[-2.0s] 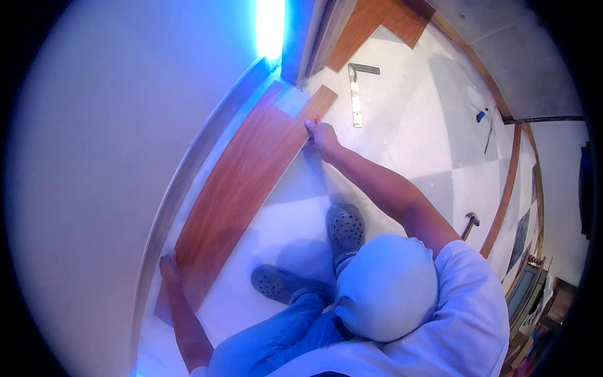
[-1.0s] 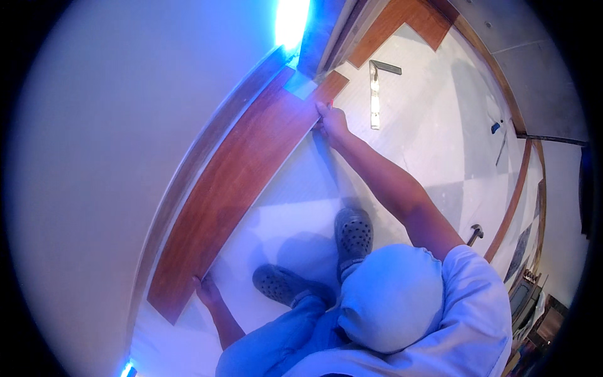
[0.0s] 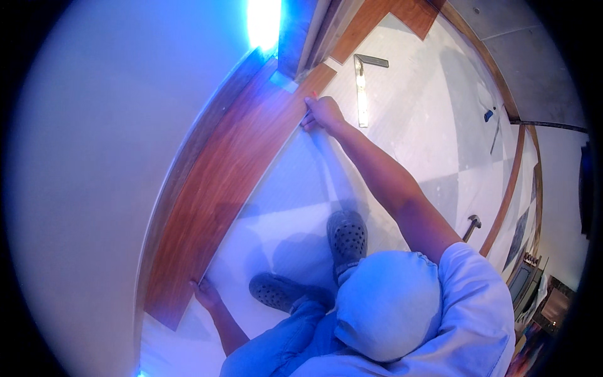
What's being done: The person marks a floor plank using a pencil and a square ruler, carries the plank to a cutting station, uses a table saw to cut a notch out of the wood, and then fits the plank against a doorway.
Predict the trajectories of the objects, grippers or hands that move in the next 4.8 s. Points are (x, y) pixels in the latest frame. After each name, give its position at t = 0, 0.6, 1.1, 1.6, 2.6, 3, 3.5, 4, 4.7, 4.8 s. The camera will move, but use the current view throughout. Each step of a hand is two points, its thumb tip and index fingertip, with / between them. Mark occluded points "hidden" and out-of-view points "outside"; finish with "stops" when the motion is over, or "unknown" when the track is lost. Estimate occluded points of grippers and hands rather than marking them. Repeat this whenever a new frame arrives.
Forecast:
notched wooden floor plank: (226, 170) (230, 166) (234, 161) (237, 157) (234, 160) (235, 161) (232, 165) (208, 201) (224, 179) (224, 178)
red pencil: (314, 95) (319, 92) (323, 88) (321, 87) (323, 87) (323, 87) (324, 87) (322, 84) stops
left hand: (188, 283)/(190, 272) (190, 281)/(193, 269) (190, 278)/(193, 266) (189, 277)/(192, 266) (192, 282)/(194, 270) (192, 280)/(192, 266) (197, 276)/(196, 266) (198, 277)/(204, 273) stops
right hand: (307, 98)/(308, 114) (311, 95)/(312, 108) (314, 90)/(315, 108) (313, 91)/(316, 110) (315, 90)/(317, 109) (315, 89)/(318, 108) (316, 89)/(319, 107) (315, 86)/(320, 100) stops

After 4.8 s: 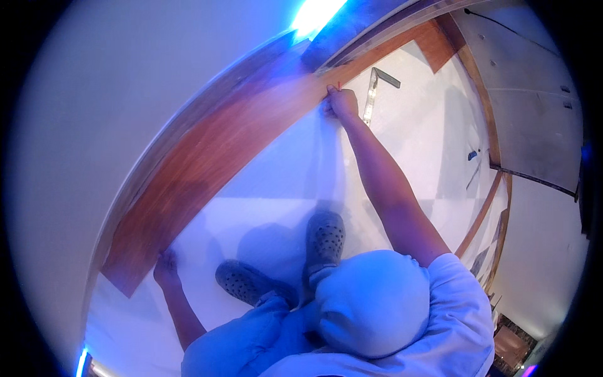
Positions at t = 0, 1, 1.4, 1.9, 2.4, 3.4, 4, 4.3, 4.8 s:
notched wooden floor plank: (215, 153) (210, 151) (208, 145) (267, 113) (283, 98) (274, 100) (278, 100) (247, 111) (209, 144)
red pencil: (339, 86) (408, 132) (377, 119) (394, 146) stops
left hand: (158, 256)/(162, 250) (165, 241)/(170, 238) (166, 242)/(171, 241) (320, 114)/(313, 110) (338, 87)/(342, 76) (341, 87)/(344, 77) (342, 86)/(346, 76) (271, 122)/(263, 121) (181, 207)/(186, 203)
right hand: (329, 86)/(327, 102) (406, 142)/(405, 137) (375, 125)/(380, 125) (369, 58)/(369, 46) (362, 63)/(364, 45) (350, 69)/(361, 46) (343, 71)/(359, 44) stops

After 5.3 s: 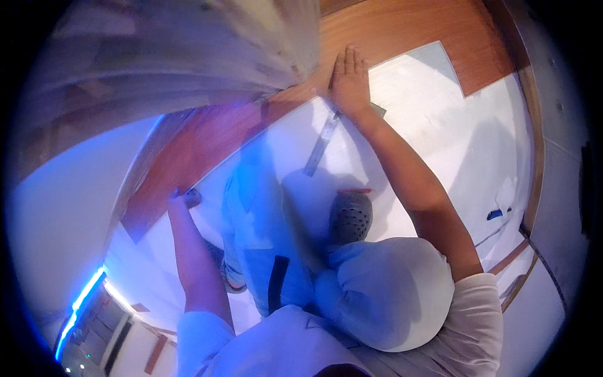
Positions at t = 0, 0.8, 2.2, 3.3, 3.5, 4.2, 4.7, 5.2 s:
left hand: (177, 189)/(182, 186) (177, 191)/(183, 185) (175, 193)/(180, 184) (181, 185)/(187, 194) (183, 183)/(188, 195) (235, 146)/(239, 132) (249, 144)/(256, 125) (263, 143)/(258, 124)
right hand: (314, 87)/(343, 51) (311, 89)/(337, 56) (312, 91)/(338, 56) (312, 91)/(339, 58) (314, 90)/(339, 60) (305, 130)/(301, 107) (306, 131)/(302, 111) (366, 192)/(360, 182)

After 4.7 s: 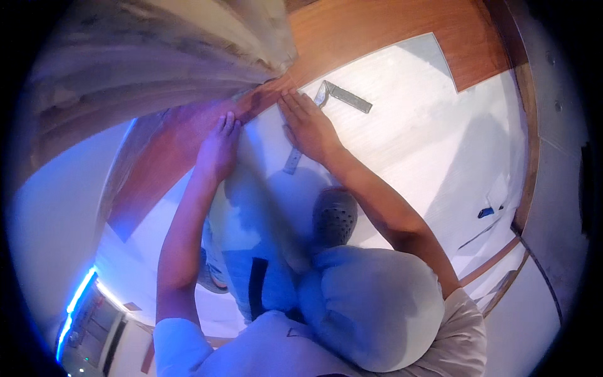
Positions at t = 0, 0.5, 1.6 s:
red pencil: (340, 189) (340, 189) (268, 93)
left hand: (231, 141)/(238, 121) (245, 139)/(240, 120) (247, 142)/(242, 118)
right hand: (289, 127)/(285, 105) (352, 190)/(346, 179) (267, 96)/(270, 90)

